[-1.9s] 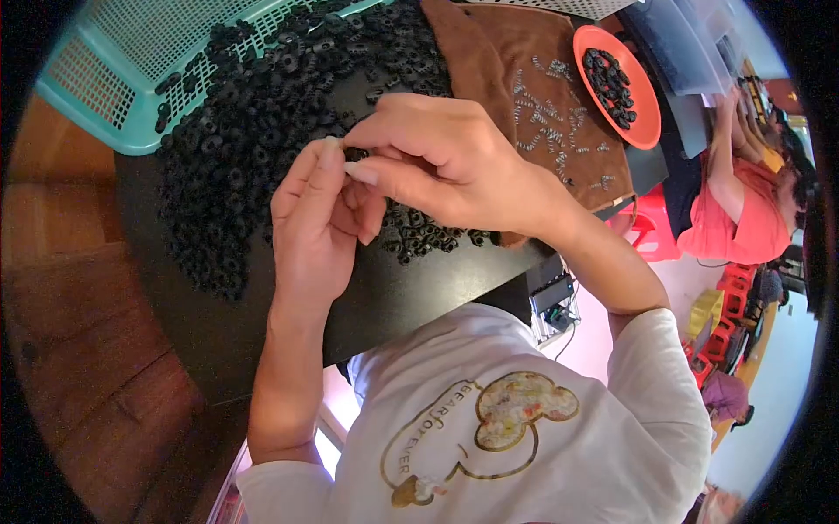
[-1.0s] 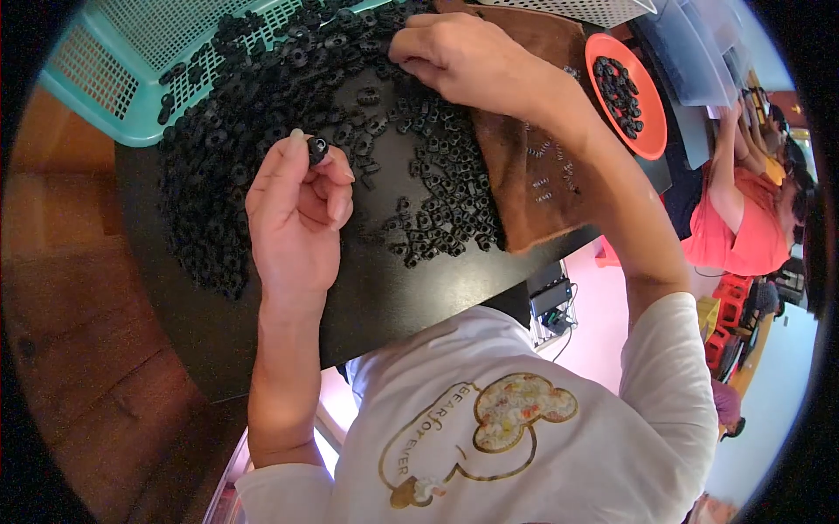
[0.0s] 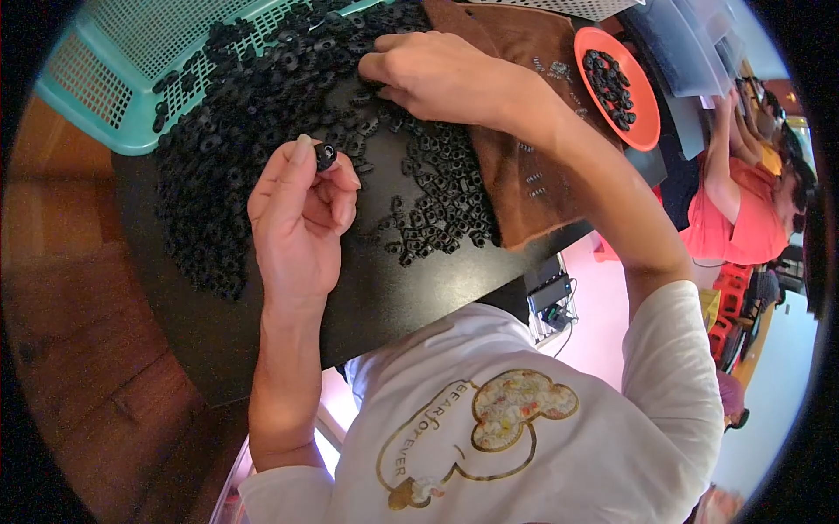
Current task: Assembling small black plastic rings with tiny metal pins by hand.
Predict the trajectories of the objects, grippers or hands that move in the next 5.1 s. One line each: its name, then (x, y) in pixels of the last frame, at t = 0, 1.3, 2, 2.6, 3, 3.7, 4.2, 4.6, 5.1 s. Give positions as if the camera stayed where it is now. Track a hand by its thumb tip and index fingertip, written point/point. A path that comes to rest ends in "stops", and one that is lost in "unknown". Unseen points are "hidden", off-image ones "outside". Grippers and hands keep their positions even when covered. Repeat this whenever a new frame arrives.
black plastic ring: (324, 156) (331, 160) (349, 162) (357, 165) (371, 166) (379, 184) (380, 183) (379, 175) (375, 173)
small black plastic insert: hidden (366, 136) (356, 156) (361, 157) (373, 149) (386, 171) (383, 171) (390, 168) (399, 170)
left hand: (296, 148)/(330, 160) (301, 151)/(333, 159) (325, 154)/(350, 166) (335, 156)/(358, 162) (349, 164)/(375, 168) (360, 176)/(386, 181) (364, 181)/(385, 181) (359, 172)/(379, 164) (359, 173)/(379, 165)
right hand: (398, 86)/(382, 79) (381, 146)/(376, 141) (370, 161)/(380, 162) (379, 161)/(389, 161) (394, 155)/(396, 155) (405, 169)/(407, 174) (401, 175)/(404, 179) (409, 172)/(407, 175) (415, 172)/(415, 175)

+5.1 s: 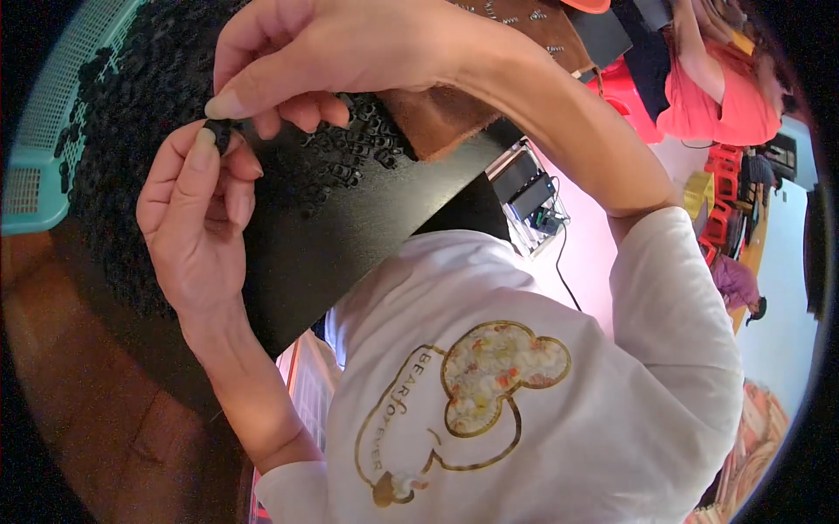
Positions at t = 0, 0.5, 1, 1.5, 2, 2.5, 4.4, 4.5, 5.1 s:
black plastic ring: (219, 135) (210, 126) (226, 133) (205, 131) (204, 142) hidden (250, 153) (253, 151) (262, 167)
left hand: (197, 144)/(223, 124) (190, 143)/(210, 124) (207, 144)/(236, 135) (183, 148)/(205, 126) (181, 152)/(198, 127) (196, 154)/(216, 140) (222, 153)/(266, 148) (224, 152)/(267, 148) (240, 162)/(262, 156)
right hand: (232, 115)/(245, 116) (225, 178)/(255, 111) (234, 174)/(265, 108) (217, 161)/(234, 100) (227, 168)/(237, 123) (238, 168)/(251, 134) (271, 189)/(247, 125) (272, 186)/(248, 124) (292, 186)/(281, 118)

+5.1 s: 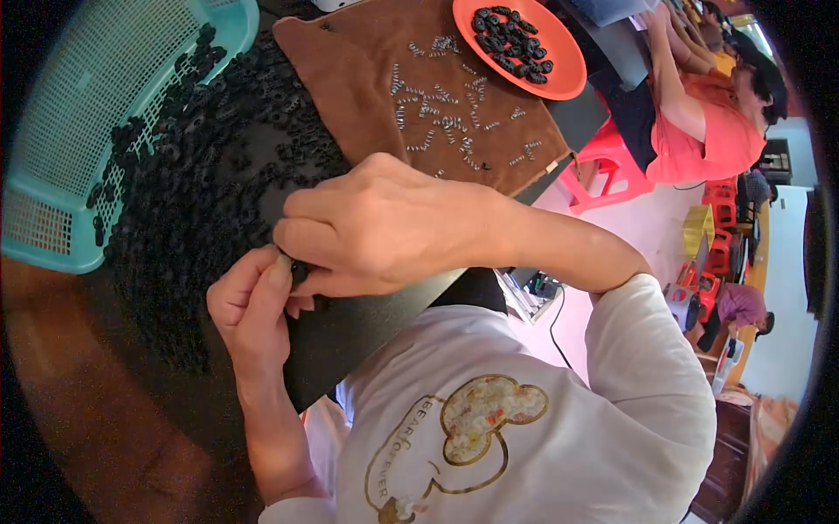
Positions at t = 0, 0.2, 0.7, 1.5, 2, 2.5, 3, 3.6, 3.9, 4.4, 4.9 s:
black plastic ring: (298, 271) (366, 186) (531, 29) hidden hidden hidden hidden hidden hidden hidden hidden
black plastic ring: hidden hidden hidden hidden hidden (228, 174) (241, 237) (246, 253) (254, 255) (253, 249) (247, 242)
left hand: (278, 263)/(294, 258) (287, 270)/(303, 265) (230, 262)/(267, 254) (181, 252)/(217, 247) (204, 243)/(239, 244) (199, 237)/(227, 233) (217, 237)/(242, 225) (223, 247)/(254, 254) (233, 249)/(259, 263) (228, 245)/(257, 257) (223, 242)/(253, 252)
right hand: (322, 288)/(313, 238) (330, 292)/(329, 254) (527, 45)/(538, 37) (427, 87)/(420, 69) (262, 136)/(253, 132) (249, 184)/(232, 165) (265, 252)/(245, 228) (283, 204)/(285, 177) (443, 42)/(431, 28) (446, 54)/(431, 47) (398, 76)/(384, 69)

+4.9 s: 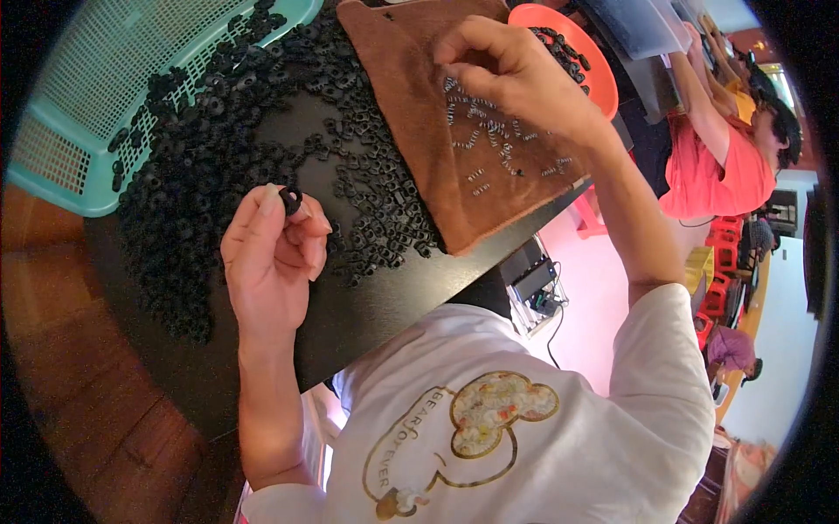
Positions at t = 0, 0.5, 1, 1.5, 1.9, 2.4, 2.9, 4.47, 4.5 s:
black plastic ring: (290, 200) (278, 192) (266, 195) (237, 198) (252, 197) (253, 197) (240, 193) (277, 198) (276, 198)
tiny metal spring: (442, 67) (264, 173) (265, 187) (239, 195) (254, 195) (255, 194) (243, 191) hidden hidden
small black plastic insert: hidden hidden hidden hidden hidden hidden (278, 172) (276, 191) (276, 191)
left hand: (265, 197)/(295, 211) (252, 189)/(290, 199) (239, 190)/(275, 193) (216, 197)/(242, 206) (230, 195)/(256, 208) (229, 194)/(258, 206) (222, 193)/(250, 189) (253, 193)/(279, 193) (253, 194)/(280, 194)
right hand: (457, 73)/(445, 64) (283, 180)/(273, 173) (286, 191)/(269, 180) (333, 86)/(322, 73) (307, 121)/(296, 114) (308, 120)/(312, 112) (299, 171)/(309, 151) (286, 193)/(294, 191) (287, 195)/(295, 192)

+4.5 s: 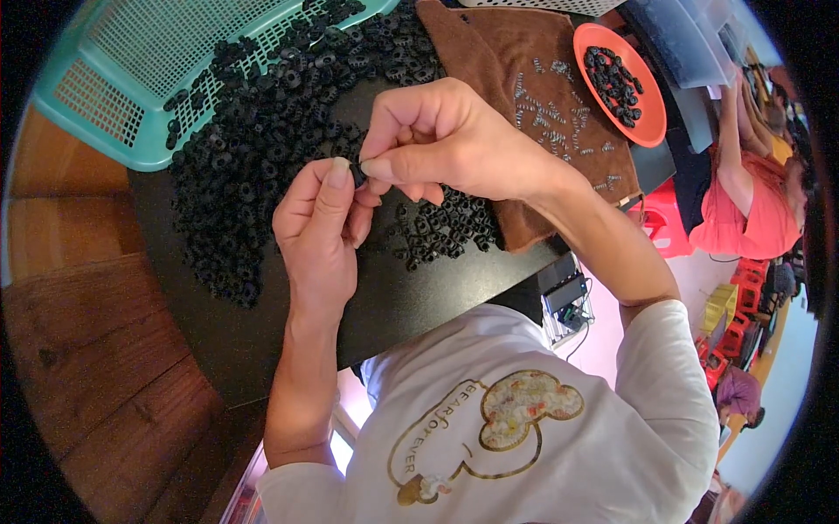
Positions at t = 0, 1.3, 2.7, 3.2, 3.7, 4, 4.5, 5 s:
black plastic ring: (357, 174) (385, 183) (392, 204) (400, 203) (402, 201) (402, 203) (398, 200) (404, 207)
small black plastic insert: (362, 166) (380, 169) (392, 189) hidden hidden hidden hidden hidden
left hand: (334, 166)/(359, 171) (372, 185)/(398, 191) (373, 199)/(398, 207) (386, 193)/(404, 203) (382, 199)/(403, 208) (383, 197)/(404, 206) (384, 195)/(401, 202) (389, 200)/(406, 208)
right hand: (373, 172)/(380, 170) (392, 176)/(391, 169) (412, 190)/(414, 195) (404, 194)/(412, 180) (411, 224)/(412, 173) (411, 221)/(414, 176) (409, 225)/(429, 190) (419, 221)/(423, 188)

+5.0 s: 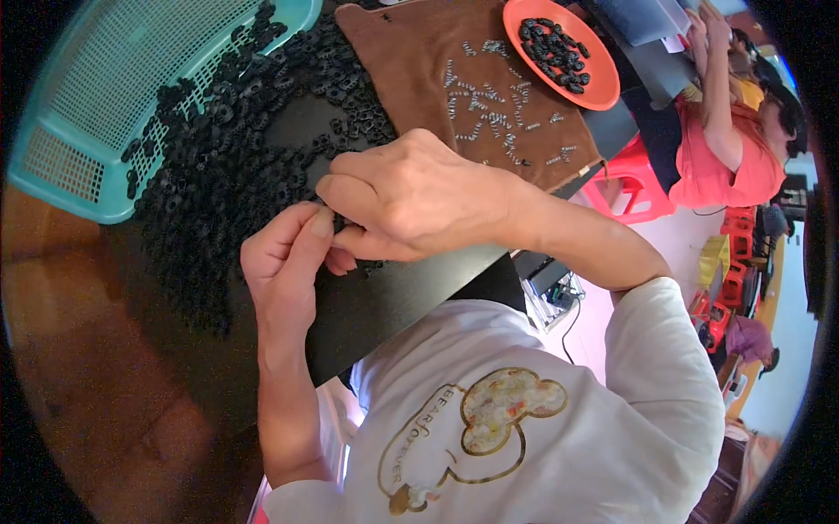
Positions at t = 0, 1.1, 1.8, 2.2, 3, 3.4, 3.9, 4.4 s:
left hand: (321, 217)/(341, 221) (233, 203)/(269, 204) (289, 206)/(317, 217) (303, 208)/(325, 217) (255, 189)/(301, 197) (260, 201)/(288, 178) (269, 207)/(299, 199) (270, 203)/(297, 197)
right hand: (354, 232)/(349, 199) (484, 61)/(479, 46) (336, 94)/(316, 89) (307, 126)/(310, 116) (304, 214)/(280, 190) (313, 207)/(278, 175) (353, 174)/(350, 150) (469, 71)/(455, 61)

